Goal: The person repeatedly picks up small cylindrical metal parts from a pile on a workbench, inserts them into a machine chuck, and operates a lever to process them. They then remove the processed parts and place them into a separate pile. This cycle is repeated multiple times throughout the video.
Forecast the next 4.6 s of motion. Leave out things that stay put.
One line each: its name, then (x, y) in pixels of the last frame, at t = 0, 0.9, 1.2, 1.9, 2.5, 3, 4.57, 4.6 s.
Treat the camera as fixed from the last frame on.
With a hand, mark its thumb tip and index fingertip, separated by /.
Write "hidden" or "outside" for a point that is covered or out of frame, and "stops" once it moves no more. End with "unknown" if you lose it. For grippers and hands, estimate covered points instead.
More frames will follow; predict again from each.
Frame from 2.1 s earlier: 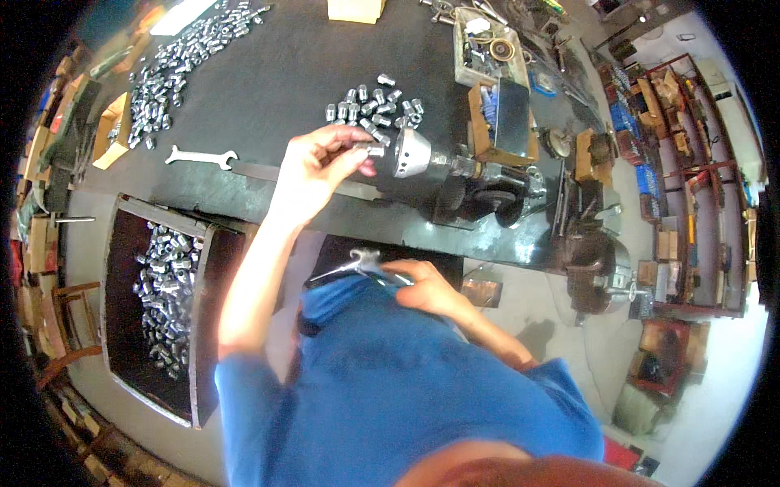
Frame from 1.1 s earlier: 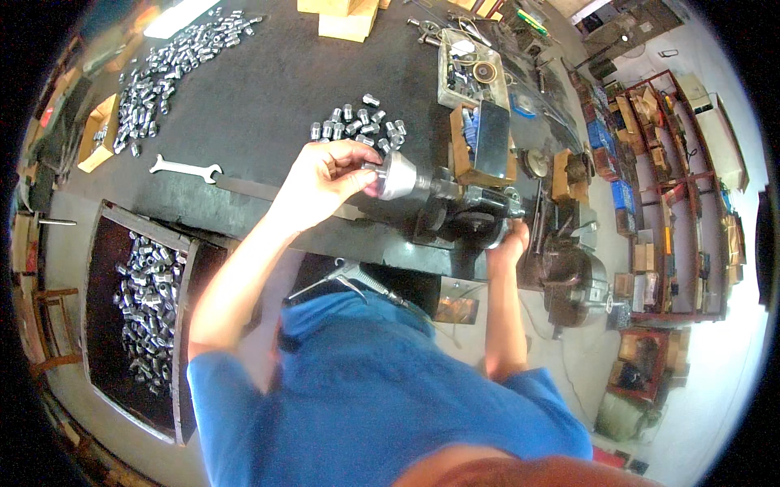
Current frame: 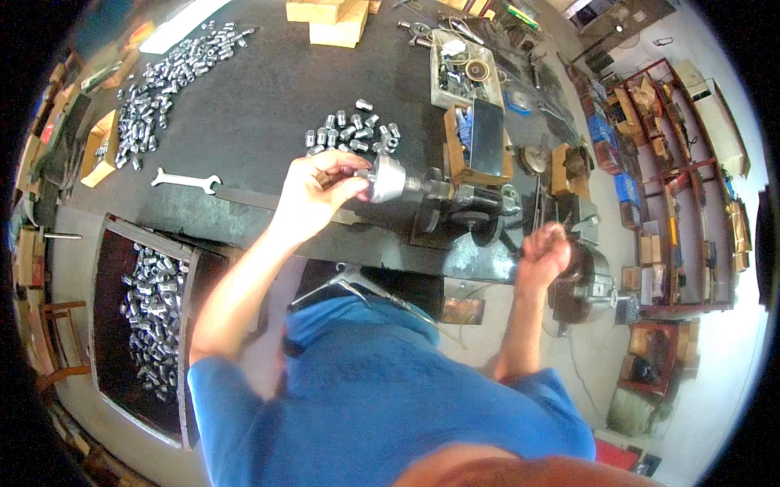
small threaded metal fitting: (363, 177) (367, 175) (362, 178) (319, 222) (362, 271) (369, 265) hidden hidden
black crank handle: (514, 247) (514, 200) (513, 245) (518, 243) (501, 256) stops
left hand: (363, 182)/(369, 166) (368, 167)/(368, 175) (363, 160)/(359, 184) (309, 230)/(314, 213) (344, 269)/(372, 256) (358, 274)/(370, 248) (298, 169)/(298, 146) (302, 166)/(302, 146)
right hand: (556, 229)/(550, 230) (539, 173)/(530, 169) (557, 242)/(549, 240) (553, 253)/(549, 241) (385, 331)/(370, 291) (391, 315)/(382, 286) (395, 321)/(382, 297) (397, 321)/(384, 297)

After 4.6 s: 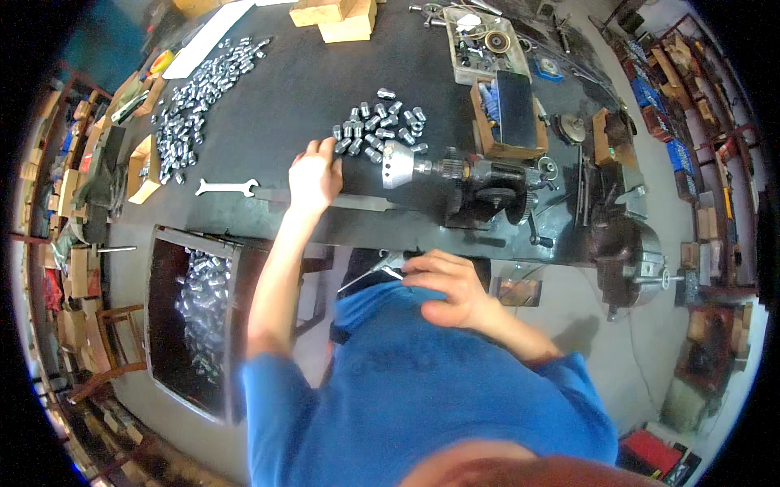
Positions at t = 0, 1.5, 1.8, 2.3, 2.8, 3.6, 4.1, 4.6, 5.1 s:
small threaded metal fitting: (342, 146) (340, 277) (346, 280) (355, 243) (364, 255) (393, 244) (394, 238) (393, 239) (401, 238)
metal air blow gun: (396, 262) (438, 289) (425, 292) (428, 265) stops
left hand: (333, 161)/(330, 142) (334, 277)/(337, 269) (340, 280)/(345, 272) (340, 256)/(340, 232) (355, 263)/(361, 243) (383, 256)/(381, 233) (388, 250)/(382, 230) (390, 246)/(395, 231) (395, 247)/(391, 237)
right hand: (428, 306)/(413, 282) (453, 308)/(462, 304) (447, 312)/(452, 303) (544, 284)/(525, 233) (536, 161)/(530, 118) (440, 307)/(417, 269) (413, 289)/(394, 255) (410, 286)/(398, 258) (415, 282)/(409, 258)

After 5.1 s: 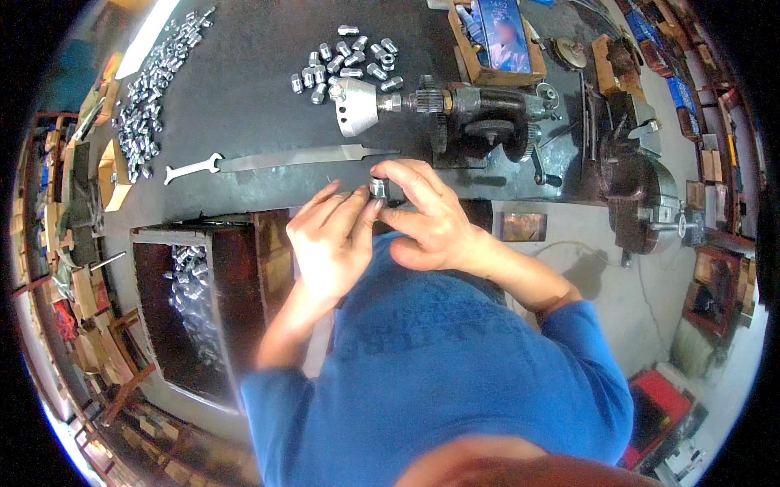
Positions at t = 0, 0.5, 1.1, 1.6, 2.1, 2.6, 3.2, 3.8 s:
small threaded metal fitting: (379, 190) (379, 190) (372, 199) (367, 200) (362, 190) (359, 191) (356, 196) (370, 195)
left hand: (373, 202)/(366, 190) (369, 203)/(369, 185) (352, 212)/(372, 182) (352, 212)/(378, 189) (355, 206)/(374, 176) (345, 199)/(366, 169) (321, 195)/(369, 169) (360, 206)/(374, 183)
right hand: (402, 238)/(391, 212) (398, 239)/(381, 210) (393, 242)/(378, 213) (395, 242)/(374, 217) (484, 428)/(413, 445) (452, 421)/(414, 449) (395, 254)/(363, 217) (399, 243)/(376, 212)

